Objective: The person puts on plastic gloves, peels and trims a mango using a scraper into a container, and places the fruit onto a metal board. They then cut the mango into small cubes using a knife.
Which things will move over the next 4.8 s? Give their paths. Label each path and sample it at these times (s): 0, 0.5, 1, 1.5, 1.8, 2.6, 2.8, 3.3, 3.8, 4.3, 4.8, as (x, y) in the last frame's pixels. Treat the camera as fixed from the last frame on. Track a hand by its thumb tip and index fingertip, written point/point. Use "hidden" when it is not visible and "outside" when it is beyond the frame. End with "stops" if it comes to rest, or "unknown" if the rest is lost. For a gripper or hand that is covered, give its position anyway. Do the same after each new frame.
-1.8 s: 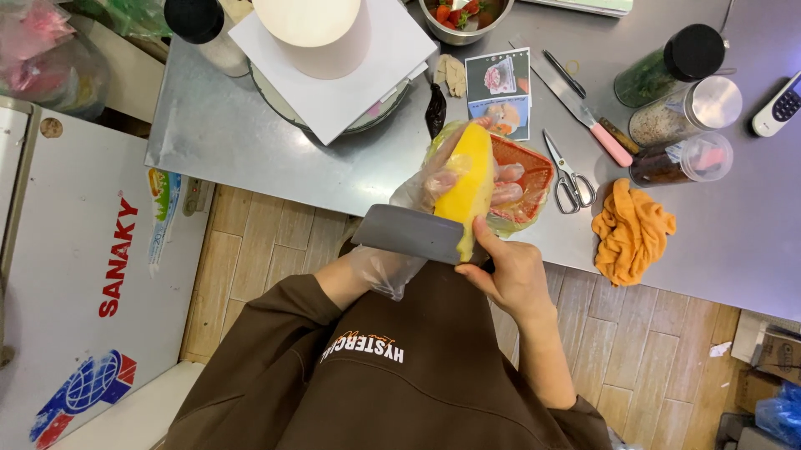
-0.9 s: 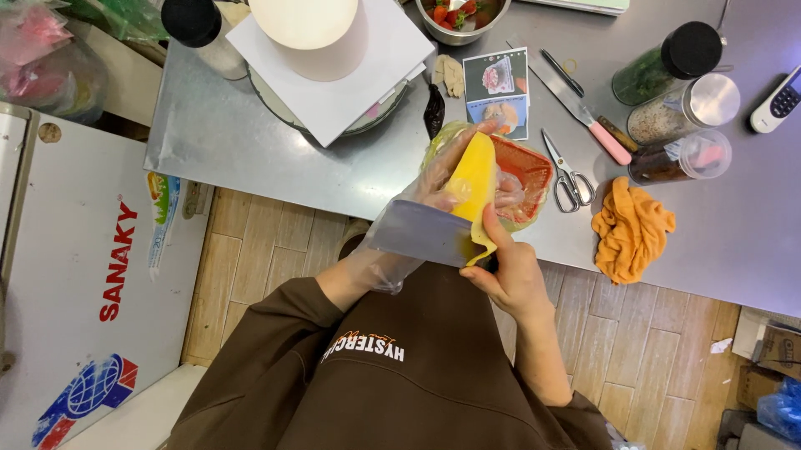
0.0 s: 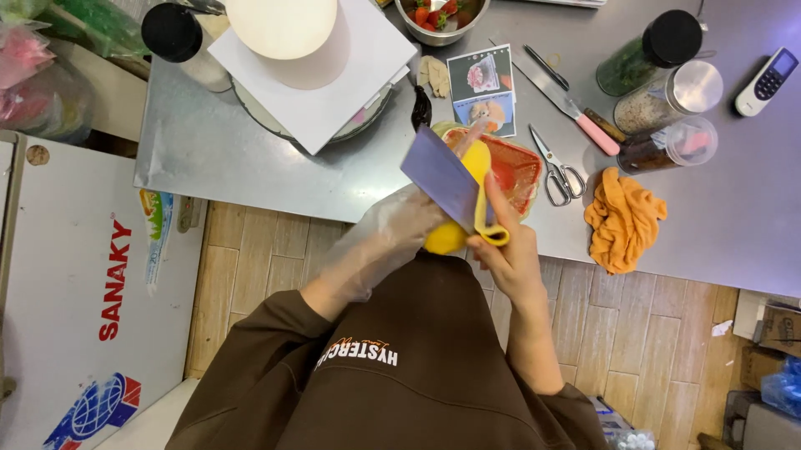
yellow mango: (461, 200) (454, 198) (450, 218) (451, 218) (454, 216) (444, 177) (443, 175) (444, 176) (450, 175) (453, 175) (449, 182)
broad cleaver knife with black handle: (444, 181) (435, 171) (446, 172) (472, 161) (492, 153) (413, 240) (409, 226) (408, 245) (407, 234) (416, 217) (419, 212)
left hand: (464, 216)/(476, 172) (450, 187)/(457, 161) (444, 206)/(462, 178) (445, 217)/(475, 177) (447, 212)/(481, 180) (417, 146)/(463, 152) (418, 138)/(457, 136) (425, 149)/(457, 153) (443, 155)/(478, 126) (425, 189)/(447, 180) (462, 183)/(469, 147)
right hand: (465, 235)/(492, 176) (463, 227)/(486, 172) (469, 234)/(496, 172) (491, 224)/(492, 174) (508, 212)/(494, 188) (448, 265)/(472, 209) (441, 253)/(462, 201) (451, 269)/(465, 210) (452, 270)/(477, 207) (455, 260)/(493, 193) (457, 251)/(486, 191)

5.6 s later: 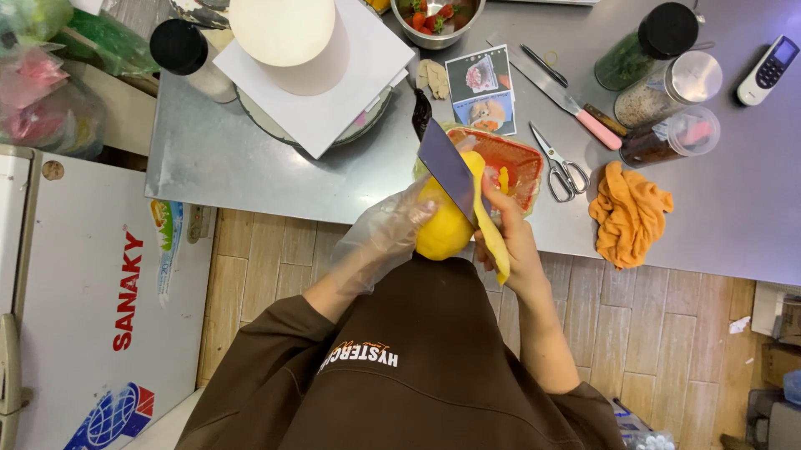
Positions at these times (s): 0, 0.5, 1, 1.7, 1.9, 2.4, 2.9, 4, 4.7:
yellow mango: (447, 212) (436, 223) (440, 212) (436, 175) (432, 174) (431, 175) (441, 177) (441, 178) (445, 202)
broad cleaver knife with black handle: (449, 172) (436, 172) (465, 135) (415, 236) (408, 228) (407, 237) (413, 228) (422, 200) (438, 179)
left hand: (434, 205)/(444, 168) (419, 194)/(460, 167) (419, 189)/(468, 170) (412, 151)/(453, 141) (410, 143)/(454, 137) (410, 160)/(449, 145) (424, 163)/(466, 146) (423, 173)/(454, 153) (426, 171)/(451, 155)
right hand: (477, 232)/(484, 186) (473, 224)/(476, 175) (493, 195)/(493, 178) (446, 264)/(477, 202) (437, 260)/(464, 200) (449, 268)/(453, 211) (454, 260)/(460, 219) (458, 240)/(466, 190) (478, 218)/(490, 163)

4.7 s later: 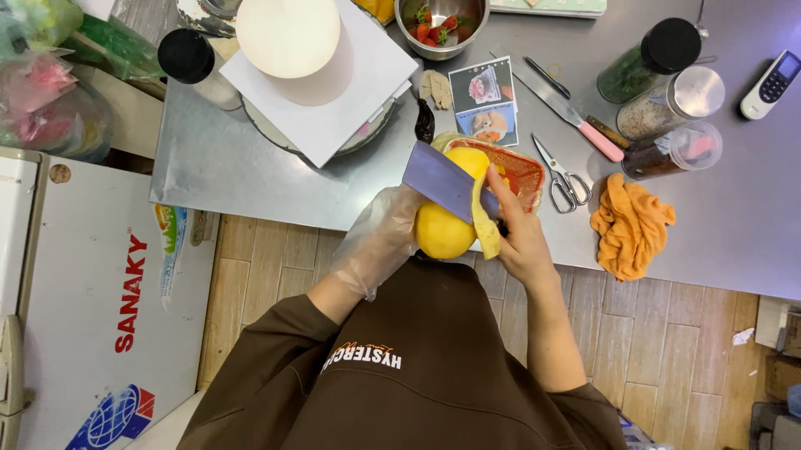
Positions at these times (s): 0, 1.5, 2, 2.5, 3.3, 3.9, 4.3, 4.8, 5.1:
yellow mango: (449, 207) (446, 171) (448, 169) (446, 170) (446, 184) (448, 198) (447, 207) (454, 216) (464, 235)
broad cleaver knife with black handle: (443, 184) (409, 234) (410, 216) (408, 213) (422, 213) (428, 221) (437, 202) (451, 181) (489, 146)
left hand: (430, 175)/(457, 160) (426, 143)/(451, 133) (432, 147)/(460, 128) (426, 183)/(439, 166) (438, 151)/(466, 129) (449, 160)/(481, 143) (442, 170)/(477, 157) (439, 176)/(479, 171) (464, 202)/(497, 186)
right hand: (482, 223)/(496, 169) (443, 262)/(470, 199) (446, 250)/(462, 202) (444, 253)/(473, 192) (458, 255)/(464, 206) (468, 259)/(469, 202) (478, 244)/(479, 191) (487, 226)/(498, 180) (521, 199)/(529, 150)

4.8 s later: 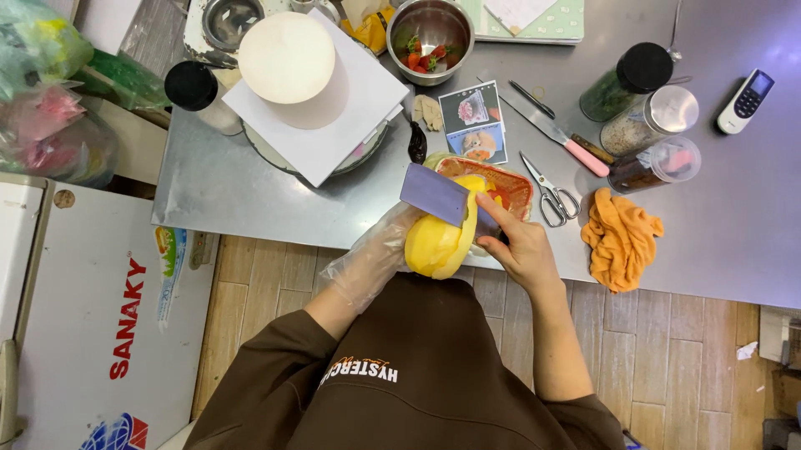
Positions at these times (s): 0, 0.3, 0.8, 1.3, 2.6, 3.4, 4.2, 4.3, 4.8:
yellow mango: (442, 231) (451, 249) (428, 200) (437, 194) (450, 233) (435, 194) (447, 204) (443, 202) (433, 199)
broad cleaver knife with black handle: (439, 198) (474, 164) (505, 163) (412, 237) (442, 207) (503, 182) (437, 257) (431, 260) (424, 259)
left hand: (426, 193)/(465, 188) (449, 217)/(483, 202) (418, 166)/(444, 160) (429, 169)/(447, 152) (460, 210)/(483, 187) (391, 170)/(426, 149) (423, 159)/(459, 159) (423, 156)/(457, 157) (417, 150)/(445, 152)
right hand: (475, 240)/(484, 196) (507, 214)/(512, 167) (512, 214)/(540, 175) (445, 270)/(458, 219) (476, 253)/(487, 212) (505, 228)/(499, 201) (485, 292)/(484, 268) (476, 294)/(475, 272) (461, 291)/(469, 271)

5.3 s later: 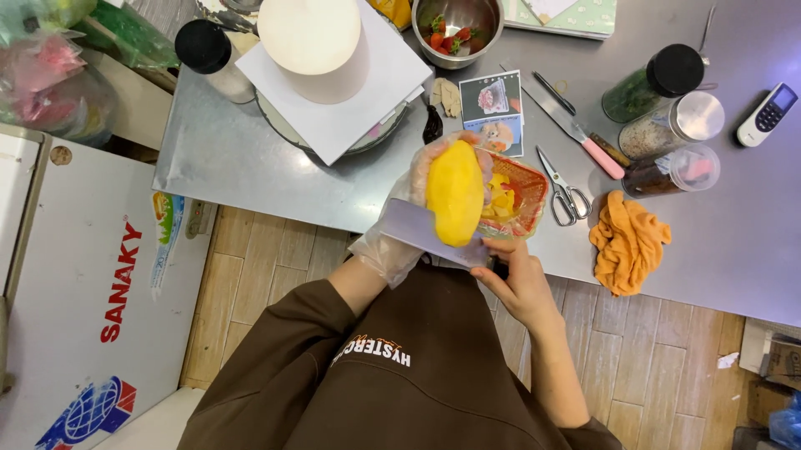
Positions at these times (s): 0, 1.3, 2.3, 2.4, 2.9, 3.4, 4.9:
broad cleaver knife with black handle: (431, 234) (428, 199) (427, 196) (423, 199) (426, 192) (428, 188) (453, 185)
left hand: (445, 138)/(477, 142) (429, 133)/(453, 139) (448, 143)/(470, 152) (449, 137)/(470, 146) (465, 161)/(479, 159) (468, 163)/(475, 168) (450, 156)/(487, 152)
right hand: (473, 271)/(493, 242) (461, 244)/(480, 225) (459, 242)/(484, 222) (457, 246)/(481, 226) (457, 240)/(482, 223) (460, 237)/(481, 220) (485, 225)/(513, 200)

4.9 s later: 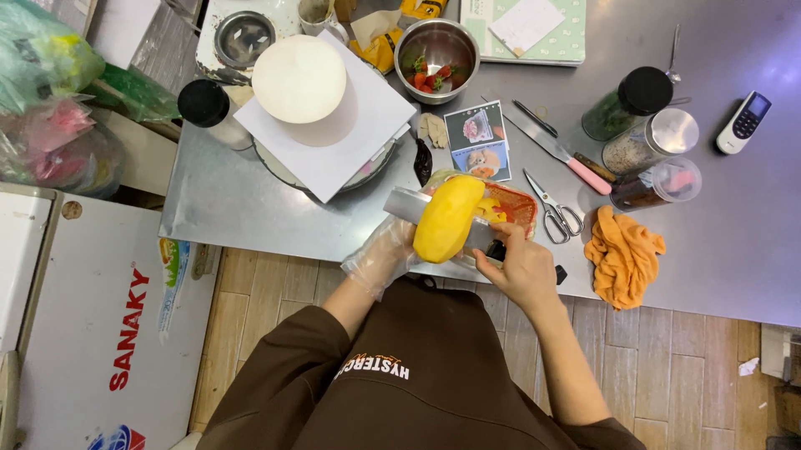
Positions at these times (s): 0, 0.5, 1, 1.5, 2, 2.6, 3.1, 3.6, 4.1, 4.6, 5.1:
yellow mango: (448, 217) (453, 217) (473, 215) (473, 230) (408, 234) (250, 346) outside outside outside outside outside
broad cleaver knife with black handle: (439, 217) (460, 221) (472, 199) (493, 177) (475, 212) (463, 216) hidden hidden hidden hidden hidden
left hand: (435, 191)/(470, 185) (443, 211)/(471, 189) (447, 203)/(477, 203) (466, 217)/(490, 215) (396, 236)/(429, 220) (241, 362)/(256, 312) outside outside outside outside outside
right hand: (475, 252)/(500, 227) (491, 255)/(523, 237) (497, 241)/(523, 238) (509, 225)/(531, 221) (488, 249)/(506, 222) (353, 287)/(328, 257) outside outside outside outside outside

